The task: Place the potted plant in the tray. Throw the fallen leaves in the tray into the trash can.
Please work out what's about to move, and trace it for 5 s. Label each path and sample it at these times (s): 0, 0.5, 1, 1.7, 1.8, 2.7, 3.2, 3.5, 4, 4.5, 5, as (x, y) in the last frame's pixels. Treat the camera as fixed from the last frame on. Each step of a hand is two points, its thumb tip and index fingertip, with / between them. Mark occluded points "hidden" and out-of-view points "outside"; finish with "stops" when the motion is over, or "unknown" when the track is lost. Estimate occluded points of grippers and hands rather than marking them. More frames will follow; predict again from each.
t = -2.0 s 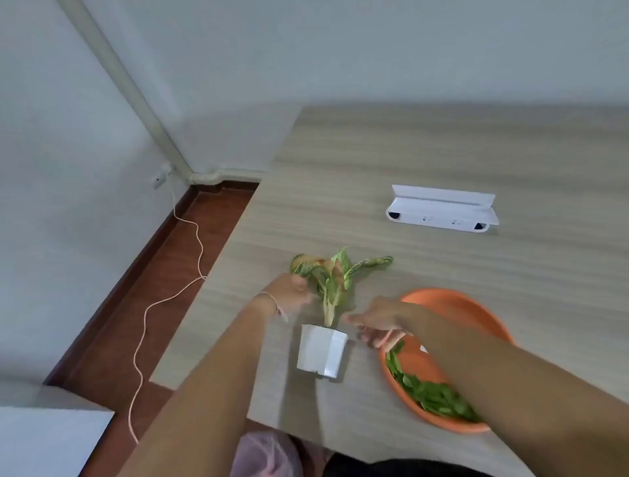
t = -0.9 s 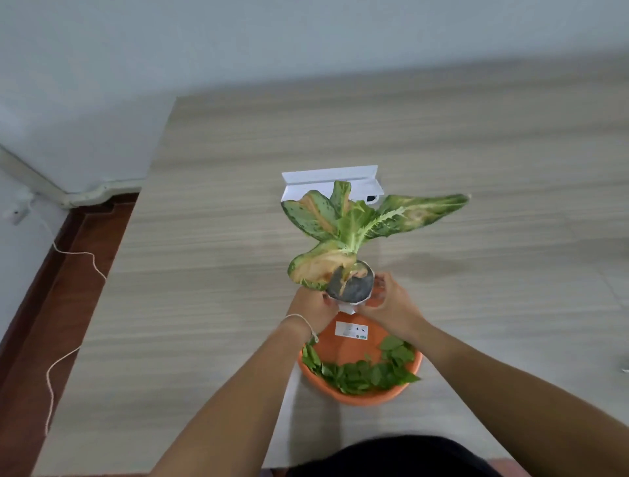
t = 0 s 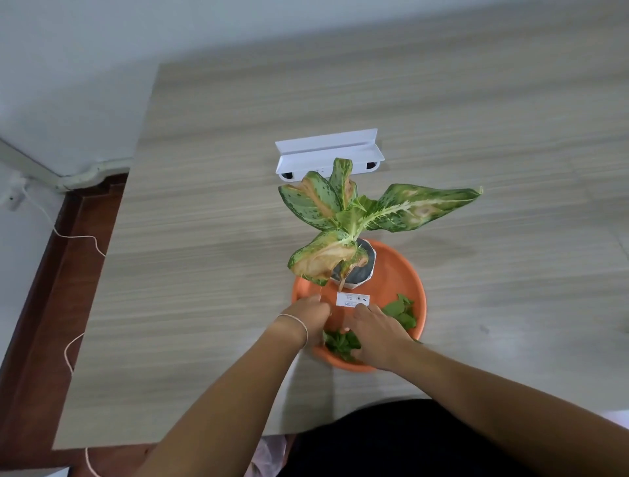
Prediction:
bunch of green leaves: hidden (326, 339) (323, 324) (205, 405) (169, 454) outside outside outside outside hidden hidden
bunch of green leaves: hidden (359, 340) (362, 314) (251, 387) (207, 431) outside outside outside outside hidden hidden
left hand: (317, 342)/(324, 321) (318, 326)/(325, 336) (320, 327)/(323, 319) (205, 417)/(198, 416) (171, 465)/(161, 466) outside outside outside outside outside (273, 342)/(274, 333)
right hand: (355, 350)/(348, 324) (366, 338)/(354, 341) (372, 313)/(363, 314) (253, 385)/(245, 385) (207, 426)/(200, 429) outside outside outside outside outside (332, 333)/(326, 323)

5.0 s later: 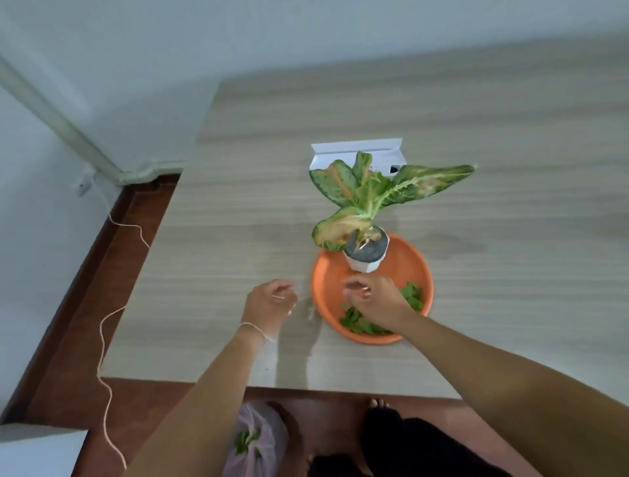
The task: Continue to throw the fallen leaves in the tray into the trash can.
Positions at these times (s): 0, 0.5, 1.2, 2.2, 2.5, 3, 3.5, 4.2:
bunch of green leaves: hidden hidden (368, 316) (289, 317) (169, 416) outside (212, 470) (210, 471)
bunch of green leaves: hidden hidden (380, 318) (333, 310) (220, 376) (176, 476) (224, 457) (222, 459)
left hand: (295, 295)/(297, 288) (366, 324)/(363, 300) (358, 311)/(366, 314) (287, 327)/(288, 326) (170, 431)/(167, 429) outside outside/(213, 473) outside
right hand: (347, 293)/(342, 286) (384, 320)/(379, 302) (385, 310)/(373, 314) (329, 302)/(325, 298) (216, 366)/(210, 365) (176, 470)/(177, 470) (223, 452)/(231, 453) (228, 453)/(230, 456)

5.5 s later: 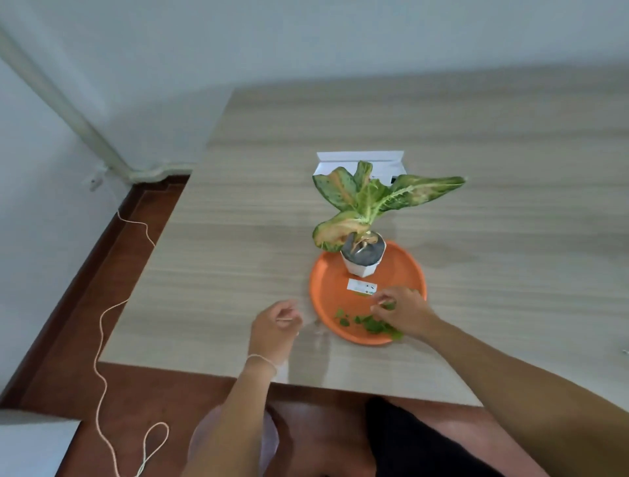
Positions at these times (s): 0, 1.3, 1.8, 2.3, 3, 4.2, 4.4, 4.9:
bunch of green leaves: hidden (371, 316) (370, 314) (353, 289) (170, 389) outside (198, 470) (198, 470)
bunch of green leaves: hidden (385, 315) (386, 307) (369, 280) (212, 339) (215, 450) (216, 450) (216, 456)
left hand: (299, 318)/(298, 305) (374, 319)/(369, 308) (367, 314)/(367, 313) (349, 293)/(348, 292) (175, 397)/(174, 394) (205, 474)/outside (199, 472)/outside outside
right hand: (372, 311)/(371, 304) (389, 320)/(378, 302) (392, 307)/(382, 308) (372, 280)/(362, 279) (216, 346)/(208, 346) (214, 460)/(219, 454) (211, 466)/(220, 454) (218, 462)/(219, 454)

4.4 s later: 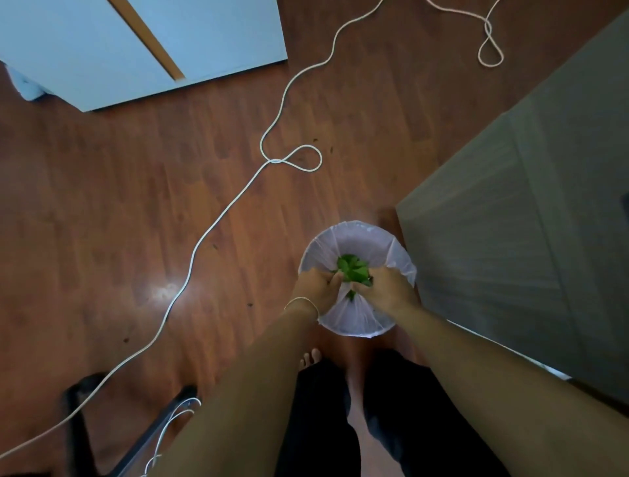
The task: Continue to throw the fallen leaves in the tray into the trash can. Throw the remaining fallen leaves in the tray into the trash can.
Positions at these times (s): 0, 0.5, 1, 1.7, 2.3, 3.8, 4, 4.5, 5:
small green leaf scraps: outside outside outside outside outside hidden hidden hidden (396, 296)
left hand: (340, 274)/(338, 293) (336, 288)/(336, 291) (318, 335)/(328, 338) unknown
right hand: (349, 284)/(361, 285) (358, 293)/(362, 284) (414, 269)/(403, 255) unknown

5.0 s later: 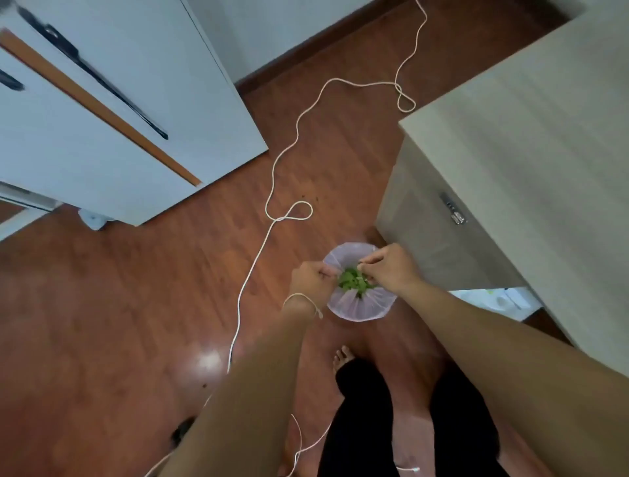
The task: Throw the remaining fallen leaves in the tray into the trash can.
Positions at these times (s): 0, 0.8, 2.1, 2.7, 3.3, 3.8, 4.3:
tiny green leaf bits: hidden hidden hidden outside outside outside (359, 264)
left hand: (332, 281)/(339, 284) (342, 287)/(348, 285) outside outside outside (379, 304)/(387, 306) (328, 274)/(331, 275)
right hand: (359, 270)/(360, 270) (371, 282)/(369, 277) outside outside outside outside (355, 266)/(364, 271)

